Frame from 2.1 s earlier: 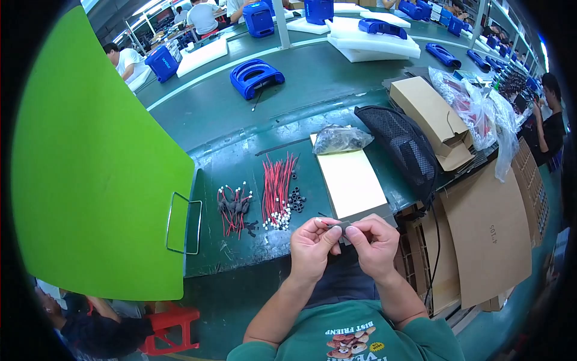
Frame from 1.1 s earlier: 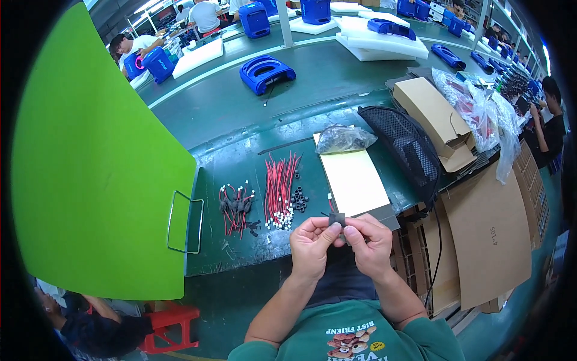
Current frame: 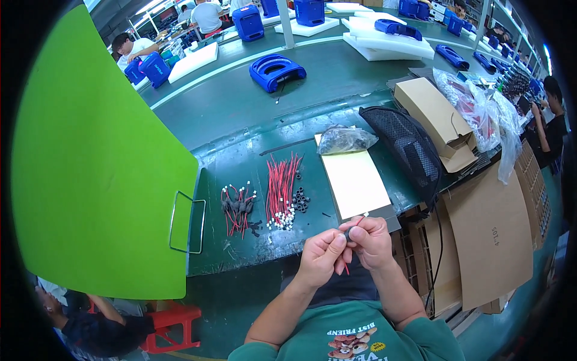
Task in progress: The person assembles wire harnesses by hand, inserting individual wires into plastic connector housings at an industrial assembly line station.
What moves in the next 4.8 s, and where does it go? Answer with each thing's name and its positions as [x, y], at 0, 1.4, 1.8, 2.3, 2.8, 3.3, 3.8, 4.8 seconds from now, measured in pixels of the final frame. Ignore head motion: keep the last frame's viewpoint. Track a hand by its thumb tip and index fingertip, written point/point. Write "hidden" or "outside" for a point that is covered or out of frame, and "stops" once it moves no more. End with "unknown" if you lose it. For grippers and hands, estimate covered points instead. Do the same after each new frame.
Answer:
red wire harness with black foam wrap: [349, 235] [230, 209] hidden hidden hidden hidden hidden hidden
left hand: [342, 235]/[349, 246] [232, 211]/[230, 215] [270, 225]/[264, 222] [287, 225]/[284, 223] [293, 229]/[295, 222] [291, 231]/[293, 223] [273, 226]/[271, 220] [303, 257]/[299, 254]
right hand: [353, 228]/[342, 221] [296, 234]/[299, 234] [299, 231]/[303, 233] [304, 230]/[296, 224] [303, 234]/[295, 226] [302, 235]/[295, 228] [300, 237]/[296, 232] [305, 220]/[296, 218]

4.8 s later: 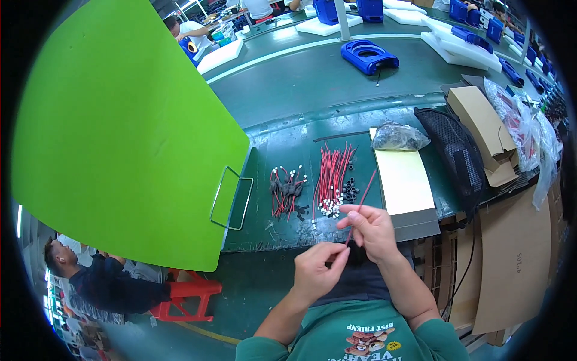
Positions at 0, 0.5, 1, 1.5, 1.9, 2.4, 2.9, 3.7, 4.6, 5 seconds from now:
red and black wire with white connector: [360, 207] [412, 211] [411, 212] [409, 215] [383, 220] [362, 226] [357, 220] [383, 241] [374, 241] [375, 238]
small black ferrite ring: hidden hidden hidden hidden [362, 190] [356, 207] [350, 207] [376, 249] [366, 239] [372, 241]
left hand: [345, 247]/[342, 244] [350, 168]/[349, 163] [355, 157]/[354, 152] [352, 161]/[353, 160] [360, 185]/[361, 181] [348, 205]/[355, 202] [349, 210]/[353, 204] [372, 246]/[375, 245] [357, 235]/[358, 236] [364, 237]/[365, 232]
right hand: [353, 210]/[344, 207] [410, 208]/[397, 202] [403, 215]/[394, 209] [400, 219]/[392, 210] [382, 222]/[374, 214] [366, 240]/[357, 244] [368, 238]/[361, 240] [398, 220]/[391, 217] [387, 246]/[393, 246] [381, 248]/[384, 245]

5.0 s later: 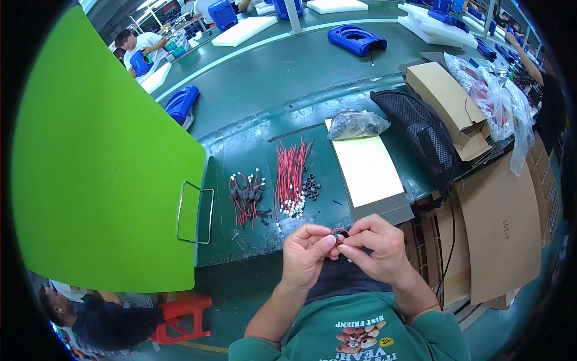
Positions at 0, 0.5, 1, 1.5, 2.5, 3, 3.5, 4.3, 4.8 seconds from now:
red and black wire with white connector: [340, 235] [340, 239] [335, 241] [346, 248] [336, 217] [349, 171] [350, 171] [370, 194] [391, 223]
small black ferrite ring: [337, 238] [337, 241] [335, 244] [345, 254] [348, 194] [348, 172] [350, 172] [370, 195] hidden
dark gray adhesive foam patch: [366, 210] [366, 210] [366, 210] [366, 210] [366, 210] [354, 211] [367, 210] [391, 194] [389, 195]
left hand: [328, 236]/[329, 230] [328, 241]/[336, 234] [332, 242]/[339, 237] [341, 250]/[348, 248] [344, 220]/[353, 219] [351, 175]/[353, 177] [350, 175]/[352, 179] [370, 199]/[372, 198] [383, 240]/[380, 236]
right hand: [347, 244]/[349, 241] [347, 248]/[347, 239] [343, 248]/[345, 239] [354, 215]/[353, 220] [361, 247]/[360, 237] [362, 213]/[363, 209] [373, 221]/[372, 217] [410, 201]/[409, 182] [399, 199]/[396, 178]

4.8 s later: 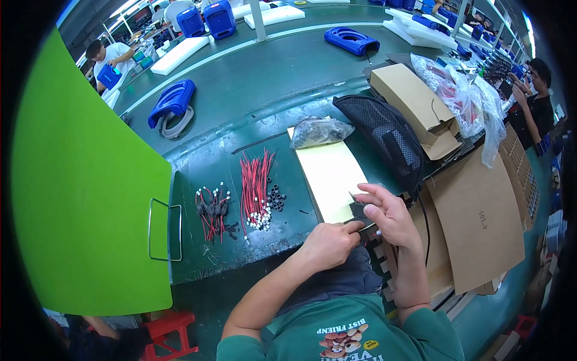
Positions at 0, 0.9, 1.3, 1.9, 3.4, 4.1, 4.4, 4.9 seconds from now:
red and black wire with white connector: [362, 227] [367, 231] [339, 211] [331, 217] [328, 235] [324, 236] [317, 233] [320, 241]
dark gray adhesive foam patch: [357, 200] [377, 173] [361, 202] [350, 209] [329, 222] [326, 220] [323, 224] [327, 235]
left hand: [355, 244]/[352, 241] [362, 239]/[363, 236] [346, 216]/[350, 215] [341, 221]/[345, 218] [315, 225]/[331, 239] [309, 229]/[320, 228] [315, 234]/[316, 223] [317, 235]/[320, 224]
right hand: [368, 203]/[363, 183] [453, 188]/[404, 155] [433, 205]/[385, 180] [421, 205]/[370, 187] [388, 223]/[359, 198] [336, 254]/[335, 256] [336, 248]/[337, 245] [340, 232]/[342, 230]

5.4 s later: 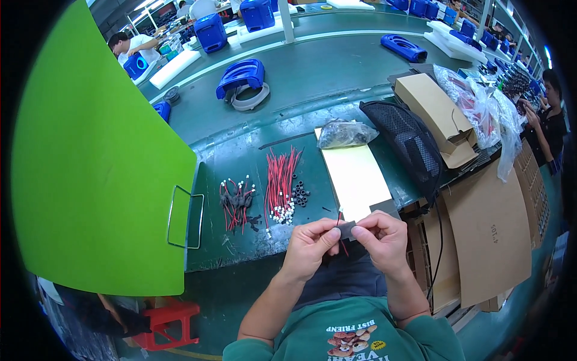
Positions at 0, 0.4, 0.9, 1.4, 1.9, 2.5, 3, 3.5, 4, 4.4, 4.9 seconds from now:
red and black wire with white connector: [341, 233] [343, 233] [342, 228] [341, 232] [333, 227] [324, 220] [326, 221] [325, 224] [322, 226] [325, 228] [332, 231]
dark gray adhesive foam patch: [346, 230] [346, 231] [344, 229] [343, 233] [335, 227] [325, 221] [327, 223] [327, 225] [322, 226] [325, 228] [332, 231]
left hand: [340, 230]/[344, 221] [344, 233]/[341, 225] [341, 229]/[344, 222] [338, 236]/[338, 226] [330, 228]/[332, 216] [322, 217]/[329, 212] [326, 219]/[328, 212] [329, 225]/[328, 215] [326, 227]/[322, 217] [329, 233]/[318, 225] [333, 234]/[323, 234]
right hand: [356, 228]/[358, 228] [353, 228]/[354, 227] [350, 229]/[352, 227] [345, 226]/[345, 226] [346, 241]/[346, 244] [349, 239]/[344, 234] [348, 237]/[348, 231] [345, 231]/[349, 230] [348, 232]/[352, 231] [363, 227]/[359, 226] [350, 222]/[347, 223]

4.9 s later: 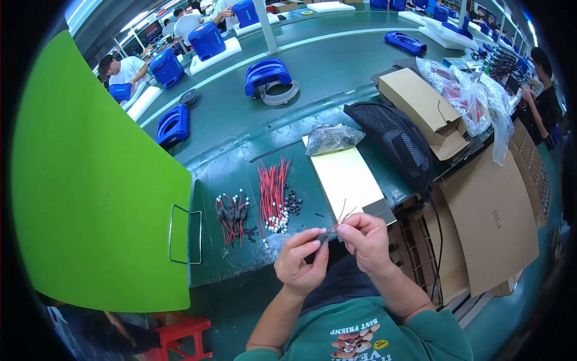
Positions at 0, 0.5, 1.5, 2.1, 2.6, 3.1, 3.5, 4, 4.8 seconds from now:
red and black wire with white connector: [324, 236] [319, 229] [303, 226] [312, 226] [315, 226] [314, 228] [313, 229] [315, 232] [321, 236]
dark gray adhesive foam patch: [324, 236] [320, 231] [303, 227] [312, 227] [315, 227] [313, 229] [312, 230] [315, 233] [321, 237]
thin dark foam scrap: hidden [330, 237] [392, 204] [455, 147] [458, 129] [446, 122] [446, 123] [448, 122] hidden
left hand: [325, 240]/[315, 240] [317, 231]/[310, 232] [296, 229]/[294, 231] [304, 228]/[303, 230] [306, 227]/[305, 229] unknown
right hand: [341, 226]/[339, 227] [335, 236]/[337, 236] [402, 203]/[397, 202] [461, 149]/[456, 150] [463, 129]/[459, 132] [452, 117]/[450, 125] [452, 118]/[451, 126] [460, 118]/[456, 119] [355, 237]/[356, 227]

